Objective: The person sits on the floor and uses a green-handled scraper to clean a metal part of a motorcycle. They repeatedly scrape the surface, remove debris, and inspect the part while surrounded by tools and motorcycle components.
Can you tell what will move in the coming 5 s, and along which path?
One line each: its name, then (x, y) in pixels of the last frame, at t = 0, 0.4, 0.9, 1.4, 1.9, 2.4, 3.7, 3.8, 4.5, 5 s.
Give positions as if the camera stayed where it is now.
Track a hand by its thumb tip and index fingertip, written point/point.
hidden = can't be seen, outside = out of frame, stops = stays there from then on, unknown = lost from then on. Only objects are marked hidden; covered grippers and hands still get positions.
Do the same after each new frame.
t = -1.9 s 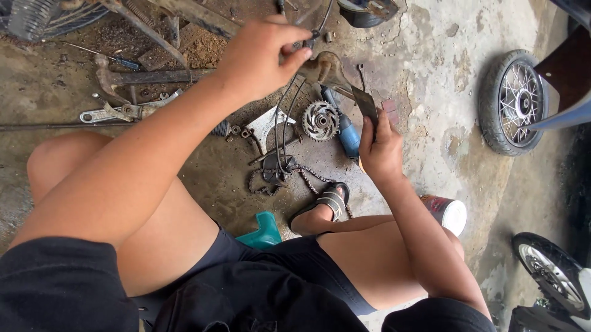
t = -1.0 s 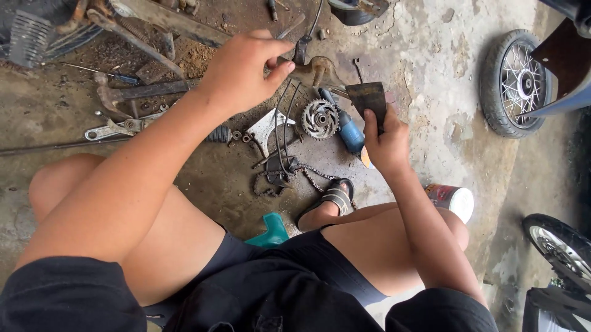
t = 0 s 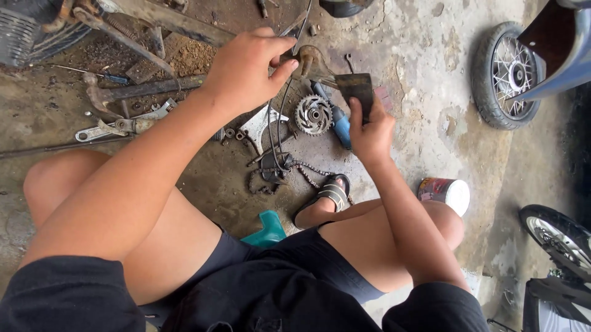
green-handled metal scraper: (360, 98) (355, 95) (352, 102) (357, 98) (353, 94) (327, 108) (332, 111) (327, 108) (328, 109) (334, 108)
left hand: (293, 63)/(294, 42) (294, 62)/(296, 41) (285, 58)/(288, 32) (254, 45)/(254, 21) (267, 58)/(268, 31) (276, 62)/(276, 36) (276, 60)/(275, 33) (287, 68)/(287, 42) (298, 71)/(295, 45) (295, 66)/(293, 39)
right hand: (353, 100)/(355, 101) (352, 96)/(352, 100) (349, 101)/(354, 106) (352, 99)/(354, 102) (344, 97)/(346, 104) (333, 95)/(340, 119) (309, 125)/(332, 83) (305, 122)/(329, 80) (304, 120)/(329, 80) (312, 120)/(330, 79)

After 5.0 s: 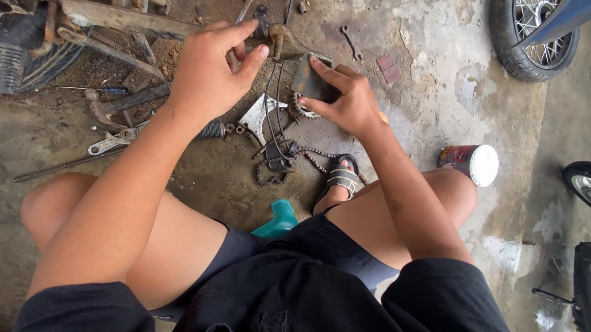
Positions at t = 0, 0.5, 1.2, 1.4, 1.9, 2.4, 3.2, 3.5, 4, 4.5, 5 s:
green-handled metal scraper: (321, 87) (314, 86) (309, 81) (301, 76) (305, 79) (311, 78) (306, 77) (304, 74) (272, 76) (312, 68) (309, 72)
left hand: (266, 49)/(259, 20) (268, 48)/(260, 19) (262, 44)/(255, 14) (260, 41)/(253, 13) (258, 43)/(248, 14) (260, 45)/(252, 16) (261, 35)/(253, 7) (252, 28)/(244, 1) (238, 24)/outside (248, 42)/(245, 17) (253, 38)/(249, 13)
right hand: (300, 104)/(313, 57) (295, 104)/(308, 55) (290, 100)/(306, 52) (281, 96)/(300, 46) (287, 98)/(304, 51) (293, 99)/(305, 51) (287, 97)/(302, 47) (287, 97)/(302, 46) (261, 100)/(270, 42) (292, 90)/(303, 36) (289, 92)/(298, 41)

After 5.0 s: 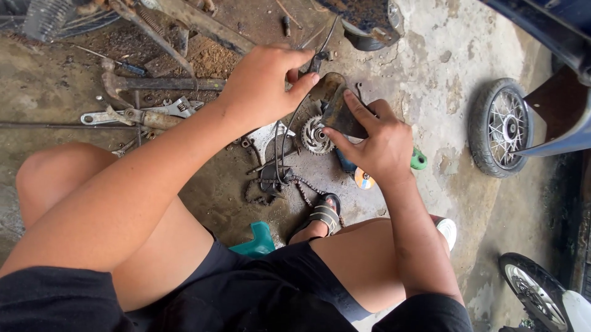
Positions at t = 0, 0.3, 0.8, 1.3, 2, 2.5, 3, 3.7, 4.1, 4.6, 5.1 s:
green-handled metal scraper: (349, 119) (346, 112) (348, 114) (354, 120) (355, 116) (357, 111) (356, 108) (364, 101) (366, 98) stops
left hand: (315, 76)/(316, 55) (311, 71)/(309, 46) (305, 72)/(305, 46) (316, 77)/(316, 51) (304, 75)/(304, 46) (280, 62)/(278, 32) (294, 71)/(292, 40) (297, 76)/(295, 45) (292, 70)/(290, 40) stops
right hand: (325, 130)/(348, 90) (324, 125)/(347, 84) (325, 128)/(347, 86) (330, 130)/(353, 92) (333, 127)/(350, 88) (333, 123)/(346, 84) (337, 116)/(345, 83) (352, 93)/(354, 103) (352, 91)/(349, 100) (349, 87)/(353, 102) (347, 87)/(350, 105)

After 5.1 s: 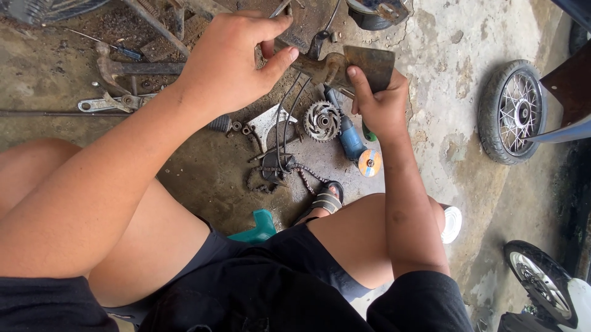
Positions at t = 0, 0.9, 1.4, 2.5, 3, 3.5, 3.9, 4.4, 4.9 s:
green-handled metal scraper: (372, 77) (364, 87) (356, 93) (373, 113) (343, 107) (330, 105) (333, 105) (337, 102) (339, 102)
left hand: (294, 51)/(292, 18) (298, 58)/(298, 26) (296, 60)/(295, 26) (294, 61)/(293, 30) (307, 71)/(309, 43) (300, 69)/(300, 40) (295, 65)/(294, 35) (294, 65)/(294, 36) (295, 61)/(295, 30)
right hand: (350, 70)/(353, 89) (347, 74)/(346, 93) (343, 77)/(345, 76) (369, 105)/(367, 103) (337, 101)/(333, 108) (326, 97)/(321, 107) (326, 96)/(321, 116) (327, 95)/(323, 113) (330, 95)/(333, 110)

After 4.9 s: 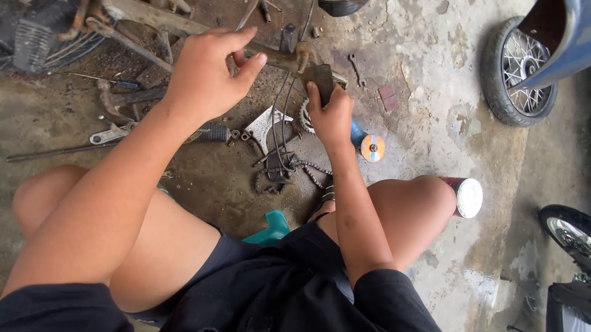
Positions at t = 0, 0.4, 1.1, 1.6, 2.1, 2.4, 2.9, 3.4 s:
green-handled metal scraper: (321, 88) (324, 73) (327, 68) (328, 79) (328, 79) (325, 76) stops
left hand: (264, 54)/(259, 25) (265, 55)/(260, 27) (284, 56)/(279, 21) (278, 57)/(274, 23) (279, 58)/(273, 23) (277, 57)/(271, 21) (276, 56)/(270, 21) (268, 55)/(260, 19)
right hand: (311, 83)/(318, 97) (315, 77)/(327, 90) (313, 69)/(330, 78) (316, 77)/(330, 91) (315, 75)/(331, 90) (311, 73)/(324, 89) (302, 67)/(306, 84) (307, 70)/(317, 93)

